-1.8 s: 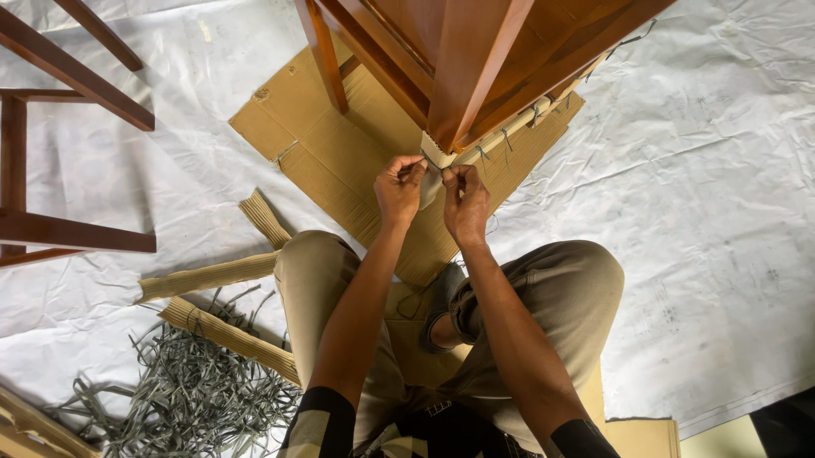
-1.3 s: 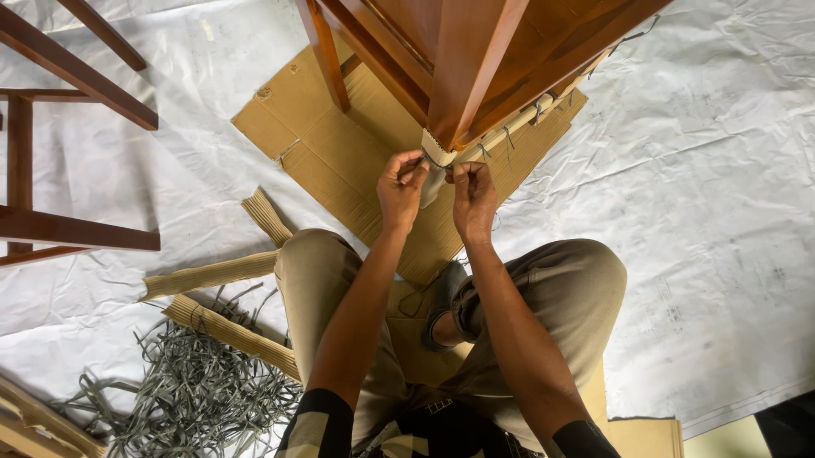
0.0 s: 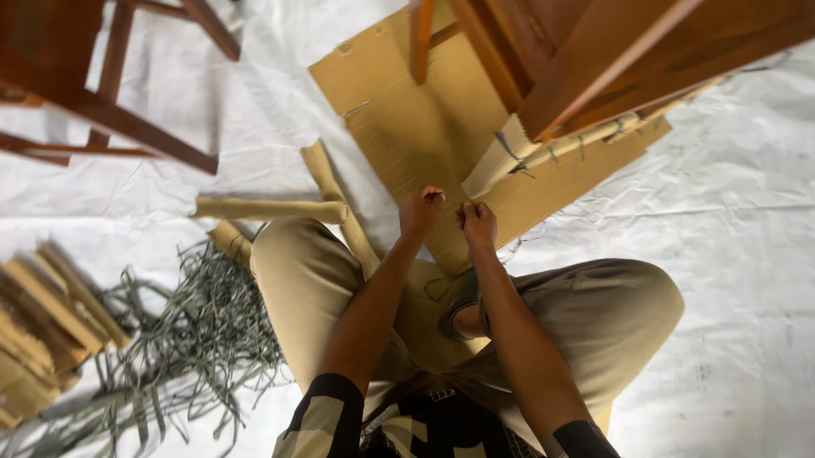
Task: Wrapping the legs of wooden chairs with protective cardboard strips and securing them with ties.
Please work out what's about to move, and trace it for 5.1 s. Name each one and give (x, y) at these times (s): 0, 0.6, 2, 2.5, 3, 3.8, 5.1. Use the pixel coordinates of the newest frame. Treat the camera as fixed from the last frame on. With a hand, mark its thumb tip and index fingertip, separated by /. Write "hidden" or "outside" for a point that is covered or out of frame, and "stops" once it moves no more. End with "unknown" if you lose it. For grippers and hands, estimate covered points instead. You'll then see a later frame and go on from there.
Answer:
dark grey tie: hidden hidden hidden (357, 244) (378, 229) (408, 230) (422, 213)
left hand: (443, 196)/(442, 193) (330, 264)/(330, 261) (328, 262)/(329, 257) (358, 248)/(359, 239) (377, 239)/(380, 226) (328, 275)/(324, 278) (424, 231)/(418, 221)
right hand: (466, 204)/(461, 207) (365, 248)/(368, 252) (420, 263)/(424, 260) (406, 226)/(413, 226) (384, 229)/(387, 230) (401, 226)/(406, 230) (426, 210)/(430, 217)

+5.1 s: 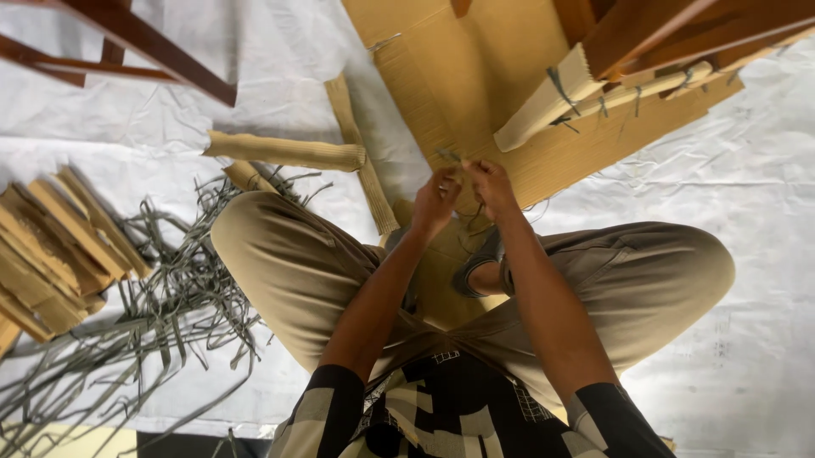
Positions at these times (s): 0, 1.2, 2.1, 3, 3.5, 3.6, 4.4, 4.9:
dark grey tie: (458, 165) (589, 139) (567, 124) (540, 140) (540, 141) (539, 142) (541, 142) (545, 135)
left hand: (459, 185)/(453, 175) (571, 60)/(581, 58) (529, 108)/(531, 104) (542, 145)/(533, 146) (539, 153)/(536, 148) (537, 155)/(534, 150) (535, 148)/(534, 148) (527, 148)/(532, 139)
right hand: (464, 162)/(467, 171) (612, 92)/(611, 98) (589, 114)/(584, 120) (548, 138)/(544, 145) (546, 137)/(545, 143) (550, 137)/(554, 140) (554, 132)/(551, 138) (552, 143)/(550, 132)

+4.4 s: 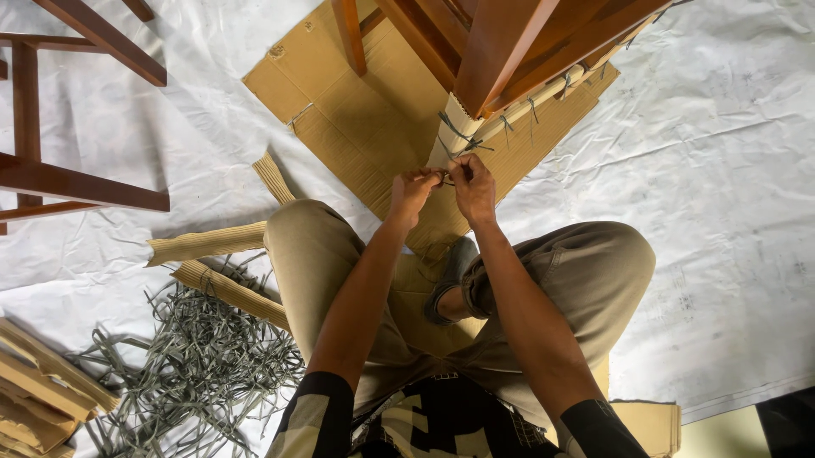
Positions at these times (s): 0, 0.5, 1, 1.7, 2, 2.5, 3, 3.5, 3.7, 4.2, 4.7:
dark grey tie: (446, 172) (446, 166) (445, 162) (450, 163) (452, 163) (450, 171) (450, 164) stops
left hand: (444, 177)/(444, 178) (436, 180)/(438, 171) (438, 165)/(436, 159) (438, 158)/(445, 163) (446, 171)/(449, 163) (444, 182)/(444, 175) (435, 165)/(434, 164) (434, 152)/(436, 156) (434, 148)/(434, 151) (433, 146)/(432, 145) (453, 158)/(443, 147)
right hand: (452, 162)/(452, 167) (452, 172)/(447, 164) (450, 169)/(448, 168) (452, 168)/(459, 167) (455, 172)/(453, 169) (453, 177)/(450, 173) (462, 173)/(464, 171) (474, 170)/(477, 171) (473, 170)/(475, 173) (468, 174)/(469, 172) (464, 171)/(457, 161)

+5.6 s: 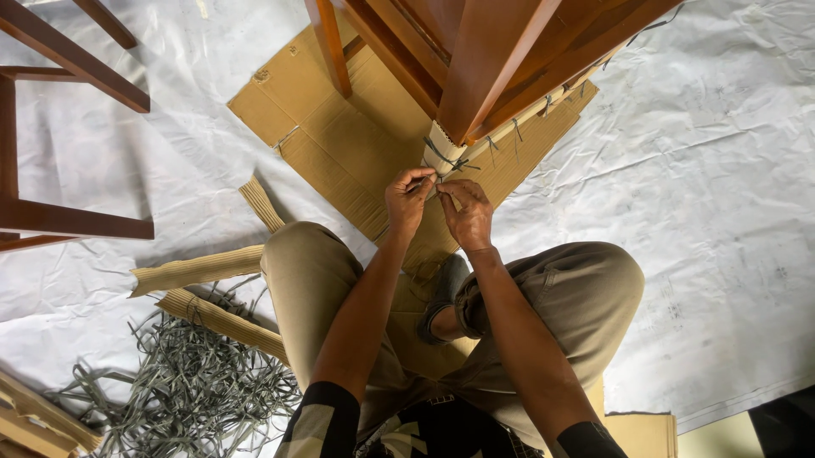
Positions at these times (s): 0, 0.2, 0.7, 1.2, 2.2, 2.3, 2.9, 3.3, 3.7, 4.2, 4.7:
left hand: (437, 179)/(433, 171) (434, 181)/(435, 171) (437, 188)/(441, 175) (436, 204)/(449, 177) (439, 183)/(434, 173) stops

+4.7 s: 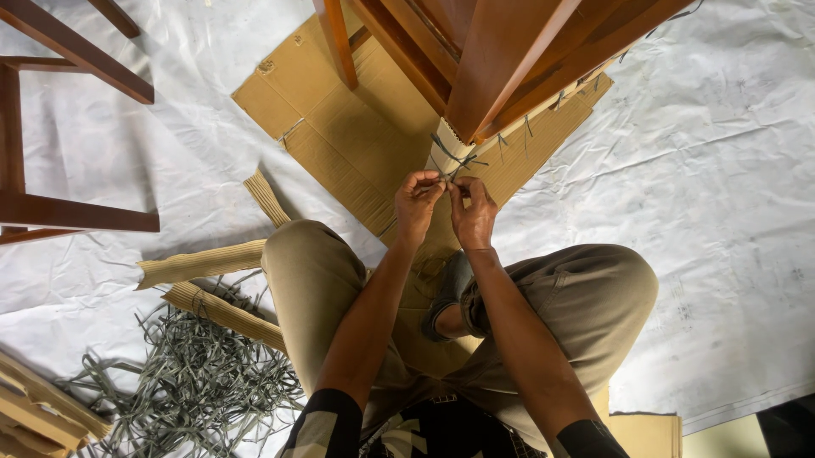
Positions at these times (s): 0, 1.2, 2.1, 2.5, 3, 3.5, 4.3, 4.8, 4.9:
dark grey tie: (446, 178) (446, 179) (444, 178) (445, 177) (444, 177) (446, 178) (448, 181) (432, 168) (432, 168)
left hand: (445, 184)/(438, 174) (443, 188)/(443, 181) (425, 176)/(426, 172) (424, 174)/(426, 171) (432, 176)/(428, 174) (431, 172)/(427, 174) (427, 195)/(424, 192) (412, 228)/(411, 223) (404, 234)/(404, 229)
right hand: (450, 184)/(455, 182) (450, 185)/(449, 187) (455, 185)/(459, 182) (462, 184)/(464, 183) (458, 186)/(461, 185) (464, 183)/(464, 189) (468, 205)/(461, 212) (449, 214)/(447, 214) (453, 203)/(458, 205)

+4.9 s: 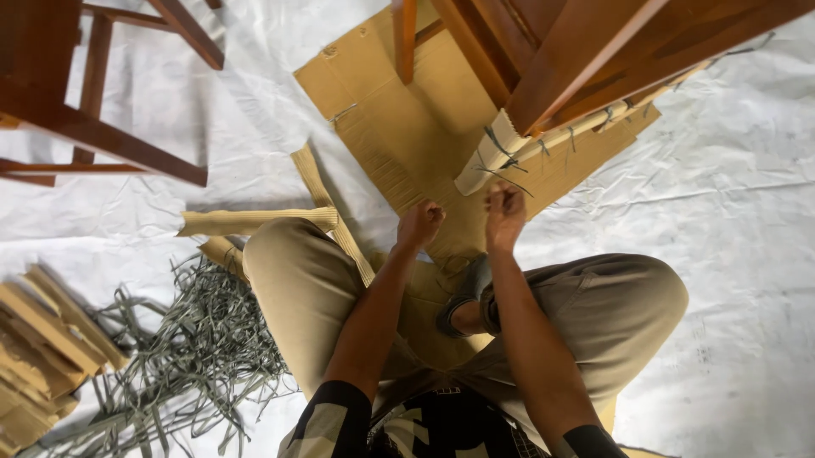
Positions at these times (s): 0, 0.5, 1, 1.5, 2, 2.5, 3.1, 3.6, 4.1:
dark grey tie: hidden hidden hidden hidden hidden hidden (259, 319) (291, 297) (330, 285)
corrugated cardboard strip: (225, 256) (225, 256) (225, 256) (225, 256) (185, 333) (200, 307) (226, 291) (215, 275) (215, 275)
left hand: (440, 215)/(439, 211) (380, 237)/(379, 235) (318, 276)/(316, 272) (282, 317)/(279, 315) (294, 320)/(288, 323) (297, 320)/(294, 303) (263, 318)/(257, 318) (292, 307)/(296, 295) (335, 301)/(341, 296)
right hand: (496, 188)/(500, 190) (456, 186)/(470, 173) (316, 247)/(312, 234) (279, 298)/(279, 292) (303, 310)/(304, 303) (306, 309)/(305, 296) (312, 308)/(312, 295) (280, 279)/(287, 282) (295, 251)/(297, 256)

